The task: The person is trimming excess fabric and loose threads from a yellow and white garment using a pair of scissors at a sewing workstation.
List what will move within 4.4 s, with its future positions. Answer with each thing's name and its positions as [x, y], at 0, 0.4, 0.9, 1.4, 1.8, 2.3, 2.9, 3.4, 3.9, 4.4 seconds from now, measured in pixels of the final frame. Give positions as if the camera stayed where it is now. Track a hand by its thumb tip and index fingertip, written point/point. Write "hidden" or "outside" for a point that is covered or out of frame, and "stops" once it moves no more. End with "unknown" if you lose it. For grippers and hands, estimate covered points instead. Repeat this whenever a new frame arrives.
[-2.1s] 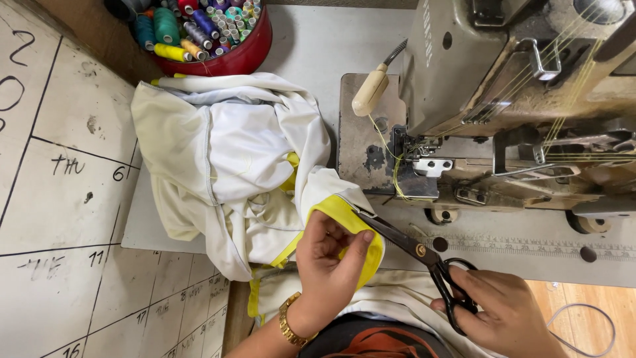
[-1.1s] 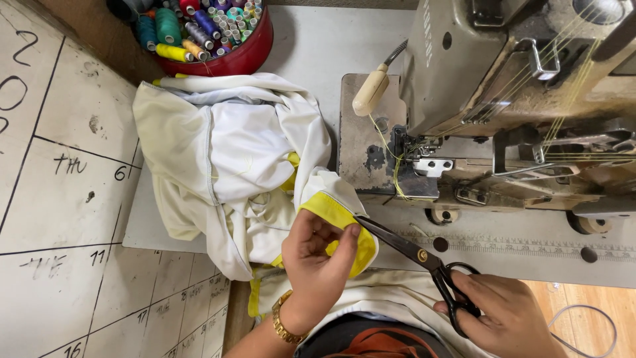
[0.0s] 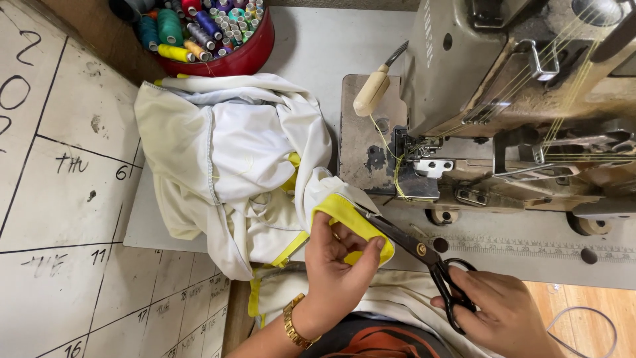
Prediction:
left hand: [378, 241]/[349, 233] [349, 222]/[343, 211] [354, 226]/[339, 219] [366, 236]/[351, 233] [371, 236]/[355, 224] [378, 243]/[334, 208] [354, 225]/[340, 213] [361, 231]/[346, 221] [372, 238]/[355, 224] [383, 243]/[358, 225]

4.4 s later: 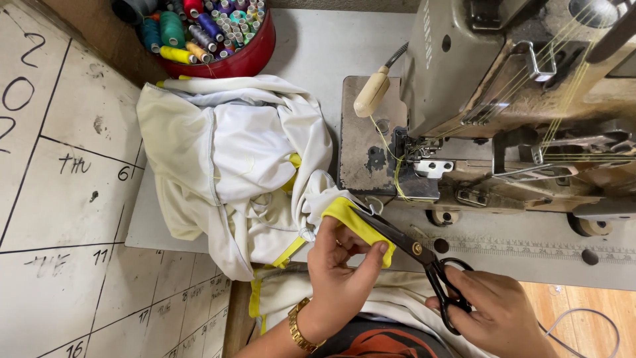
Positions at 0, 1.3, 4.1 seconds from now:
black tailoring scissors: [417, 250] [419, 250] [490, 239]
white garment with yellow trim: [263, 177] [263, 177] [236, 128]
left hand: [382, 244]/[358, 225] [393, 254]/[356, 211] outside
right hand: [442, 290]/[446, 279] [433, 298]/[448, 278] [309, 102]/[295, 90]

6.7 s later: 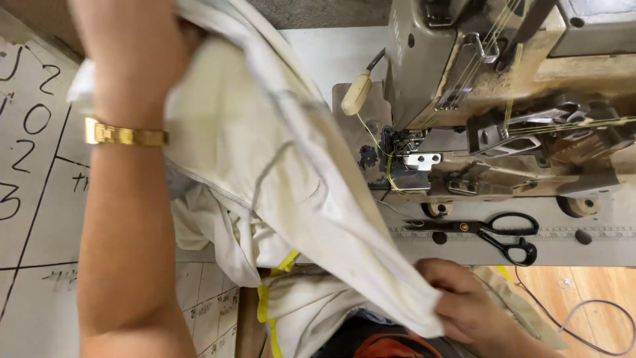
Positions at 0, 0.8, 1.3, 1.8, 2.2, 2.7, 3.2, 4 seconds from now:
white garment with yellow trim: [278, 159] [265, 184] [254, 178] [254, 179] [258, 180] [261, 184] [258, 182] [264, 185]
right hand: [430, 304]/[414, 289] [413, 278]/[393, 258] [353, 238]/[360, 223] [349, 240]/[347, 236] [344, 252]/[347, 254] [373, 228]/[373, 243] [342, 226]/[337, 212] [369, 233]/[361, 239]

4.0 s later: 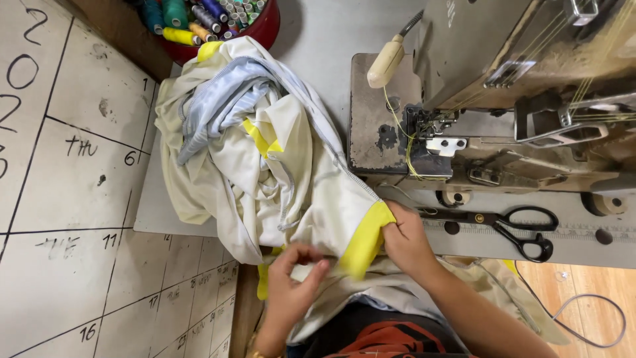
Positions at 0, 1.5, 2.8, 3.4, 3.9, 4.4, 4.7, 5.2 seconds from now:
white garment with yellow trim: [275, 162] [279, 165] [272, 168] [307, 151] [297, 134] [293, 128] stops
left hand: [330, 265]/[325, 264] [344, 275]/[339, 254] [266, 272]/[261, 255] [415, 157]/[415, 146] [422, 87]/[428, 67] [433, 84]/[446, 52] [433, 80]/[447, 46] [425, 80]/[433, 58]
right hand: [386, 220]/[377, 226] [409, 214]/[385, 192] [367, 235]/[346, 218] [460, 254]/[438, 234] [455, 181]/[438, 175] [452, 169]/[438, 161] [448, 170]/[435, 161] [446, 165]/[435, 155]

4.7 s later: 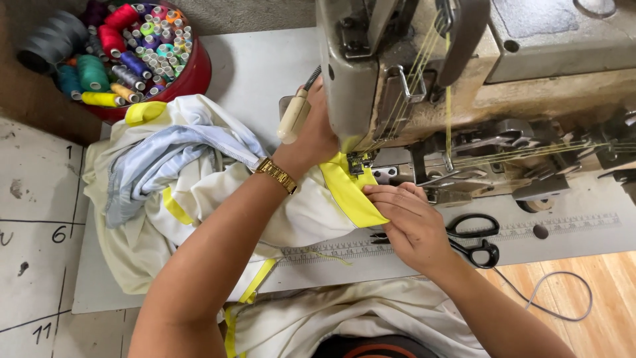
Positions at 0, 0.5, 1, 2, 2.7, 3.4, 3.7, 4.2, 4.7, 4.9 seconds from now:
white garment with yellow trim: [219, 191] [220, 192] [209, 210] [195, 202] [212, 220] [226, 204] [213, 195] [212, 189] [205, 198] [207, 199]
left hand: [357, 121]/[363, 91] [353, 119]/[355, 100] [351, 212]/[345, 210] [357, 269]/[333, 265] [345, 203]/[345, 187] [323, 215]/[332, 220] [315, 184]/[321, 191] [310, 194]/[315, 184] [335, 239]/[293, 245] [328, 234]/[290, 249]
right hand: [378, 214]/[365, 205] [375, 208]/[364, 199] [375, 212]/[367, 201] [372, 248]/[370, 247] [391, 209]/[379, 200] [391, 259]/[379, 255] [375, 236]/[367, 230] [364, 217]/[357, 212] [357, 264]/[354, 254] [358, 254]/[375, 260]

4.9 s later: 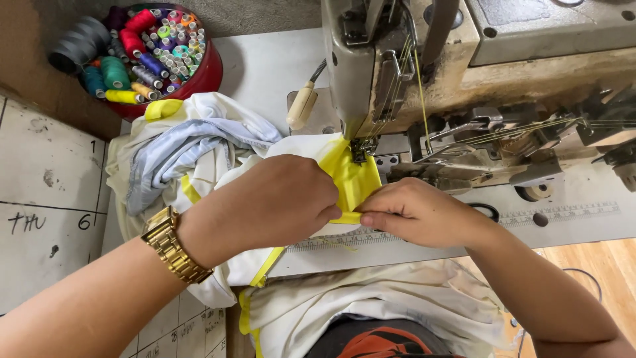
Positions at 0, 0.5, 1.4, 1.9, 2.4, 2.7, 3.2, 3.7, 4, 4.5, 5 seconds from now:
white garment with yellow trim: [224, 171] [239, 184] [234, 170] [220, 164] [220, 171] [232, 182] [236, 174] [227, 163] [220, 158] [206, 155] [215, 168]
left hand: [333, 202]/[299, 217] [373, 219]/[368, 192] [320, 153]/[324, 164] [304, 220]/[284, 201] [326, 211]/[301, 220] [365, 213]/[357, 188] [321, 188]/[318, 200] [314, 150]/[322, 161] [306, 133]/[317, 143] [306, 196]/[288, 189] [331, 212]/[307, 212]
right hand: [361, 222]/[376, 229] [384, 226]/[376, 217] [371, 203]/[366, 200] [362, 190]/[355, 189] [346, 228]/[344, 215] [372, 220]/[365, 212] [381, 240]/[369, 236] [367, 200]/[363, 197] [363, 182]/[360, 181] [360, 184]/[357, 182] [347, 224]/[344, 213]

